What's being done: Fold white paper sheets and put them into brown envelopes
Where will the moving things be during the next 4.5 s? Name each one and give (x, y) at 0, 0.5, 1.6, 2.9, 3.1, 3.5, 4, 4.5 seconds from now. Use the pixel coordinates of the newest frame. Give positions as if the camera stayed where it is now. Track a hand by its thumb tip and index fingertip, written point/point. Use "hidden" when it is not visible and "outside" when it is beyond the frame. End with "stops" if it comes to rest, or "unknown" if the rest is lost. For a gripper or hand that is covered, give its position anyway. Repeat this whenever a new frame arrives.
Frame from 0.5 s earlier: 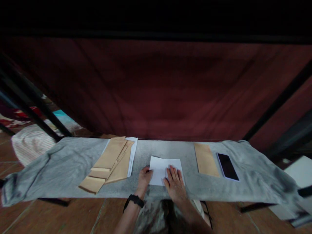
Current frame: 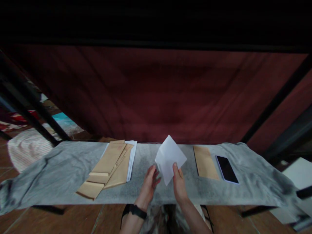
folded white paper sheet: (170, 159) (166, 175) (165, 178) (164, 178) (164, 179) (165, 177) stops
right hand: (174, 165)/(168, 161) (184, 178)/(186, 169) (172, 185)/(170, 175) (174, 179)/(175, 169) (174, 179)/(175, 169) (169, 178)/(170, 169) (175, 183)/(176, 172) (182, 178)/(181, 176)

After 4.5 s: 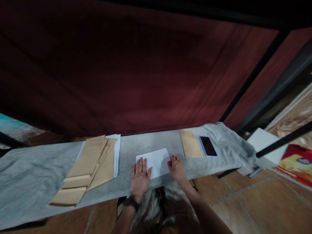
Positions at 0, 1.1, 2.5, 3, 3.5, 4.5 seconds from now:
folded white paper sheet: (154, 164) (149, 169) (149, 166) stops
left hand: (150, 169)/(145, 160) (138, 172)/(138, 166) (151, 178)/(146, 164) (148, 173)/(143, 162) (147, 164)/(143, 156) (158, 162)/(155, 155)
right hand: (171, 163)/(169, 160) (150, 178)/(147, 172) (153, 161)/(153, 153) (161, 166)/(160, 157) (162, 171)/(161, 161) (160, 177)/(158, 166)

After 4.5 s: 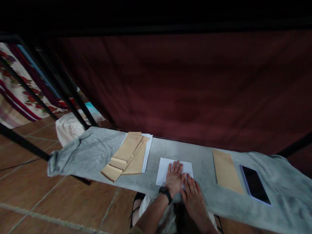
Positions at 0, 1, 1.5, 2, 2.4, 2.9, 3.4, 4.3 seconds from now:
folded white paper sheet: (175, 174) (175, 173) (175, 173) (175, 173) (177, 173) (181, 164) (183, 170) (183, 175)
left hand: (184, 174)/(182, 165) (166, 169)/(162, 160) (163, 170)/(160, 162) (164, 171)/(161, 171) (167, 171)/(163, 170) (168, 168)/(167, 164) (171, 169)/(164, 160) (172, 182)/(171, 179)
right hand: (183, 191)/(183, 179) (179, 176)/(181, 166) (185, 179)/(189, 169) (186, 179)/(189, 170) (175, 188)/(173, 176) (194, 172)/(190, 170) (196, 177)/(195, 175) (195, 186)/(193, 184)

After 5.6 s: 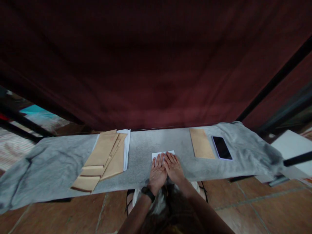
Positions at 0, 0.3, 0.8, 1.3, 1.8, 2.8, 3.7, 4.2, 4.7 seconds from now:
left hand: (165, 167)/(167, 157) (164, 166)/(161, 156) (162, 166)/(156, 156) (166, 166)/(164, 156) (174, 159)/(174, 151) (161, 176)/(162, 165) (155, 162)/(157, 163) (155, 157)/(155, 156) (165, 167)/(164, 158)
right hand: (166, 163)/(163, 156) (170, 163)/(170, 154) (173, 166)/(172, 156) (174, 174)/(173, 164) (174, 174)/(172, 164) (170, 177)/(166, 166) (179, 164)/(175, 162) (175, 162)/(172, 160) (174, 163)/(174, 157)

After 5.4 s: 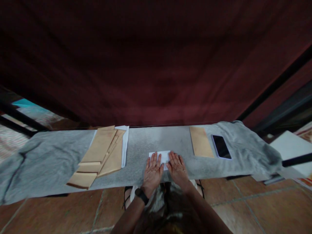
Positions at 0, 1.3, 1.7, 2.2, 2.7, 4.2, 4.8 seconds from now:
left hand: (161, 166)/(161, 155) (173, 160)/(172, 152) (164, 162)/(162, 152) (158, 164)/(156, 154) (157, 164)/(155, 154) stops
right hand: (169, 165)/(169, 155) (172, 173)/(170, 164) (172, 173)/(170, 162) (165, 170)/(163, 159) (164, 171)/(165, 160) (169, 173)/(170, 161) (172, 177)/(171, 165)

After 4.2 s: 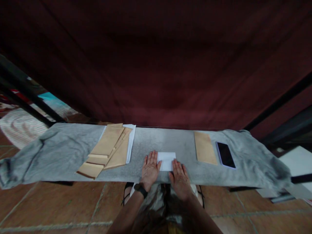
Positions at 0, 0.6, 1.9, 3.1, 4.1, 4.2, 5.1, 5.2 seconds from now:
left hand: (159, 162)/(158, 152) (160, 162)/(157, 153) (163, 155)/(167, 155) (156, 159)/(156, 146) (158, 164)/(158, 153) (157, 164)/(156, 153) (159, 165)/(161, 155) (160, 164)/(160, 154)
right hand: (171, 174)/(173, 162) (174, 178)/(173, 166) (175, 177)/(177, 165) (173, 171)/(171, 162) (170, 165)/(171, 155) (171, 165)/(171, 155) (163, 163)/(163, 155) (167, 163)/(167, 154)

